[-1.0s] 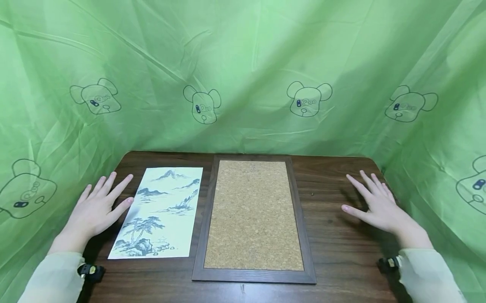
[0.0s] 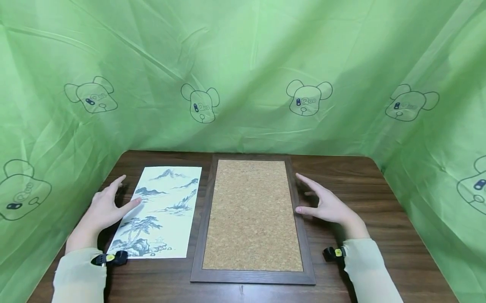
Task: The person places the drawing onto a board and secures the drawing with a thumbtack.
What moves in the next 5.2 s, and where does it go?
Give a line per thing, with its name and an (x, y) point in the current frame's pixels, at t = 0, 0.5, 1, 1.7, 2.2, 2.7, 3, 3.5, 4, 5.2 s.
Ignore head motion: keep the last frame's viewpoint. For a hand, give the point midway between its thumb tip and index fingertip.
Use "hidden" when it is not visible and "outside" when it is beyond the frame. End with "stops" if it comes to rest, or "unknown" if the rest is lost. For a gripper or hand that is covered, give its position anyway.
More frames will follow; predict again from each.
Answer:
ink landscape drawing on white paper: (159, 210) (159, 210) (156, 205) (164, 211) (164, 219) (161, 212) (161, 213) (163, 214) (159, 213) (146, 188)
left hand: (128, 187) (137, 194) (136, 195) (138, 192) (143, 198) (139, 194) (143, 195) (146, 196) (143, 194) (121, 167)

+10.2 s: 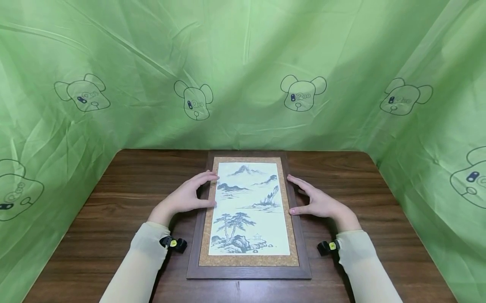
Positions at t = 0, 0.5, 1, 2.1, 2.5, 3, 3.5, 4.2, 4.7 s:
small metal thumbtack: hidden hidden hidden (310, 186) (311, 185) (310, 185) (308, 184) (282, 163) (265, 162)
left hand: (216, 191) (222, 198) (222, 202) unknown
right hand: (288, 194) (306, 181) (310, 186) (310, 187) (309, 187) (310, 186) (309, 185) (282, 165) (265, 163)

